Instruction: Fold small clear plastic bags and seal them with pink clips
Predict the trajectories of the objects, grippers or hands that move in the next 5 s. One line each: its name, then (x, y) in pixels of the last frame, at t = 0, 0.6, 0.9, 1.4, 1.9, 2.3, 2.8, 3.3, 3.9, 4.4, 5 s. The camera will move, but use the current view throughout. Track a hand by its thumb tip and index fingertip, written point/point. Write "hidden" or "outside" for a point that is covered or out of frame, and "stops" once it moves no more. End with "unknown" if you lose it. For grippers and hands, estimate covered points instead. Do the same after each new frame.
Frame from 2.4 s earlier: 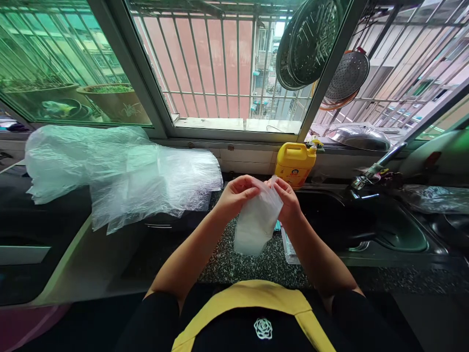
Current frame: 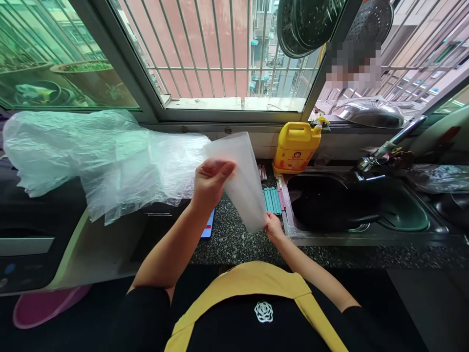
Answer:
small clear plastic bag: (242, 179) (247, 186) (242, 183) (235, 178) (226, 185) (219, 191) (243, 181) (250, 189) (256, 190) (249, 214) (245, 209)
left hand: (234, 164)/(230, 165) (246, 167)/(243, 169) (239, 164)/(235, 167) (226, 158)/(223, 162) (225, 166)/(225, 169) (230, 190)/(235, 184) (236, 229)/(238, 229) (244, 228)/(246, 218) (255, 208)/(253, 208) (251, 237)/(253, 230) (244, 203)/(243, 209)
right hand: (261, 209)/(263, 212) (252, 193)/(252, 196) (250, 208)/(254, 212) (249, 229)/(252, 234) (254, 229)/(253, 216) (224, 170)/(234, 173) (238, 153)/(250, 160) (251, 168)/(259, 169) (263, 176)/(267, 178) (250, 204)/(256, 208) (250, 205)/(253, 208)

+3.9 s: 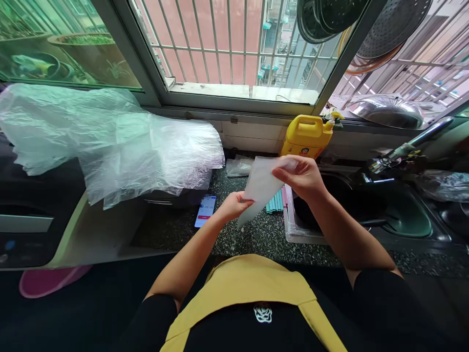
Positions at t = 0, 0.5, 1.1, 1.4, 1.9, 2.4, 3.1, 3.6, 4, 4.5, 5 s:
small clear plastic bag: (262, 184) (251, 202) (244, 192) (245, 192) (251, 195) (250, 192) (249, 191) (248, 192) (245, 196) stops
pink sealing clip: hidden hidden hidden hidden hidden (285, 195) (285, 191) (286, 184) (261, 193) (251, 200) (253, 193)
left hand: (259, 203)/(256, 202) (252, 231)/(254, 224) (247, 197)/(245, 203) (248, 199)/(245, 205) (250, 203)/(249, 208) (247, 201)/(246, 206) (247, 199)/(245, 204) (249, 198)/(245, 205) (251, 200)/(247, 207) (226, 206)/(224, 203) (250, 200)/(249, 204)
right hand: (272, 170)/(275, 173) (254, 198)/(259, 203) (253, 199)/(256, 202) (254, 200)/(258, 208) (259, 202)/(261, 210) (284, 193)/(286, 196) (283, 194)/(286, 197) (284, 182)/(283, 185) (264, 195)/(263, 196) (251, 200)/(252, 203) (255, 195)/(255, 197)

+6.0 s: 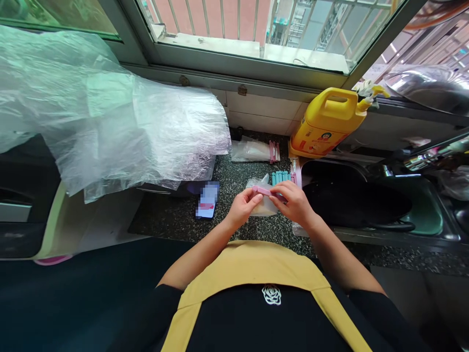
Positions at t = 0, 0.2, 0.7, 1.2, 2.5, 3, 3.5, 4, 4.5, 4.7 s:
left hand: (264, 194)/(263, 195) (260, 188)/(260, 198) (254, 185)/(255, 196) (250, 185)/(251, 198) (251, 184)/(251, 197) (248, 184)/(251, 195) (249, 189)/(256, 192) (246, 186)/(251, 193) stops

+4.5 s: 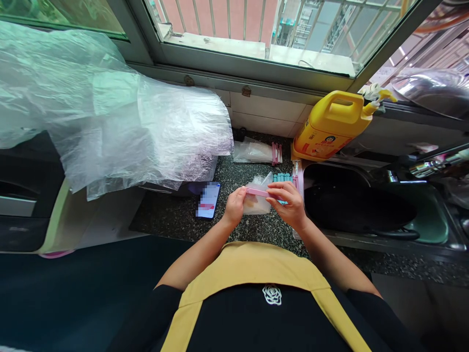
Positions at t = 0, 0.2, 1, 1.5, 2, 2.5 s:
pink sealing clip: (258, 192) (259, 191) (282, 194) (280, 195) (275, 195) (272, 195)
left hand: (247, 187)/(250, 196) (246, 185)/(251, 195) (242, 183)/(245, 191) (244, 183)/(246, 194) (252, 190)/(251, 191) (260, 196)/(258, 194)
right hand: (267, 197)/(265, 194) (270, 197)/(269, 193) (290, 195)/(292, 192) (280, 196)/(280, 195) (277, 198)/(276, 199) (271, 198)/(270, 197)

